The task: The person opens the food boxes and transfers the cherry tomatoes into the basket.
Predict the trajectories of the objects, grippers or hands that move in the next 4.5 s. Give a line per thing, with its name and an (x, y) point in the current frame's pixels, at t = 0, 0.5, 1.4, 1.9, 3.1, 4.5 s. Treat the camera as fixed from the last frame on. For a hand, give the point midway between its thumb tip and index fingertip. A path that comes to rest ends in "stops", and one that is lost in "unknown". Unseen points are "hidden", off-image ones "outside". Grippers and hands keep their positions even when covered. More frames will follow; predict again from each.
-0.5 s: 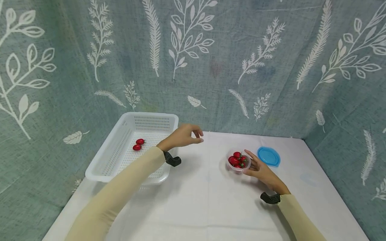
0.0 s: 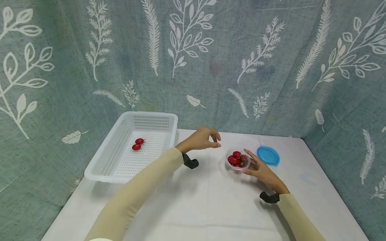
red cherry tomato: (233, 160) (233, 160) (236, 161) (236, 160) (236, 153) (231, 146)
left hand: (213, 144) (224, 152) (226, 162) (227, 162) (231, 154) (225, 148)

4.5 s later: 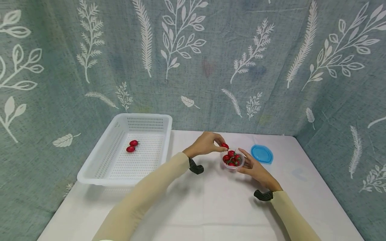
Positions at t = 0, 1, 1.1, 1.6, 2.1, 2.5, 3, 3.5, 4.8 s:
red cherry tomato: (225, 146) (203, 135) (200, 134) (181, 130) (167, 131) (159, 130) (153, 131) (147, 135) (143, 145)
left hand: (219, 148) (197, 137) (194, 136) (176, 132) (160, 132) (153, 131) (147, 132) (141, 135) (148, 132)

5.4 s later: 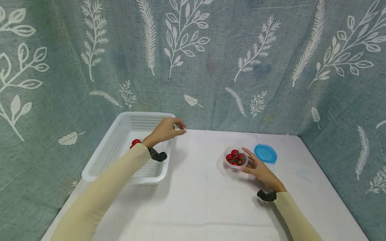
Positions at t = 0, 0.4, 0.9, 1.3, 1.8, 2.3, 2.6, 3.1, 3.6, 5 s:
red cherry tomato: (235, 153) (235, 153) (235, 153) (235, 153) (235, 153) (235, 152) (235, 153) (236, 152) (232, 148) (205, 131)
left hand: (179, 130) (202, 136) (222, 144) (228, 148) (228, 151) (230, 153) (230, 153) (229, 152) (227, 149) (200, 133)

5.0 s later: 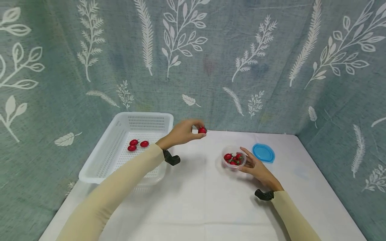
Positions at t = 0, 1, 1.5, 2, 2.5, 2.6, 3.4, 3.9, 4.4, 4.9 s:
red cherry tomato: (203, 131) (165, 131) (153, 138) (144, 144) (142, 151) stops
left hand: (198, 133) (161, 133) (149, 140) (139, 146) (136, 151) (137, 151) (161, 135) (187, 137) (213, 148) (227, 154)

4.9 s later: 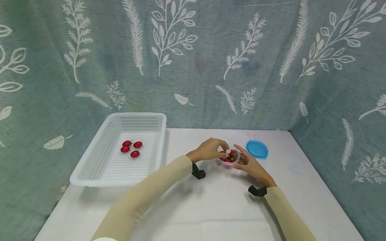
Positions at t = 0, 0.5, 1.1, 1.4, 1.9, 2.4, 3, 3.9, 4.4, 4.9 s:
red cherry tomato with green stem: (233, 154) (233, 154) (232, 154) (232, 155) (231, 155) (230, 153) (220, 144) (187, 131) (168, 133) (149, 136)
left hand: (221, 152) (224, 154) (225, 156) (227, 156) (227, 156) (226, 154) (215, 147) (183, 133) (164, 135) (146, 137)

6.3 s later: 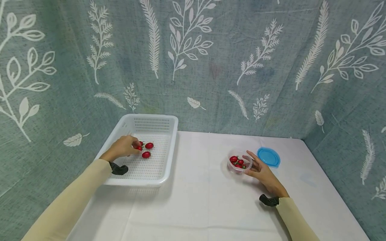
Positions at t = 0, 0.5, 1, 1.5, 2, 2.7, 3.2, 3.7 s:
left hand: (134, 150) (134, 150) (156, 137) (188, 138) (213, 148) (231, 163) (231, 166) (233, 167)

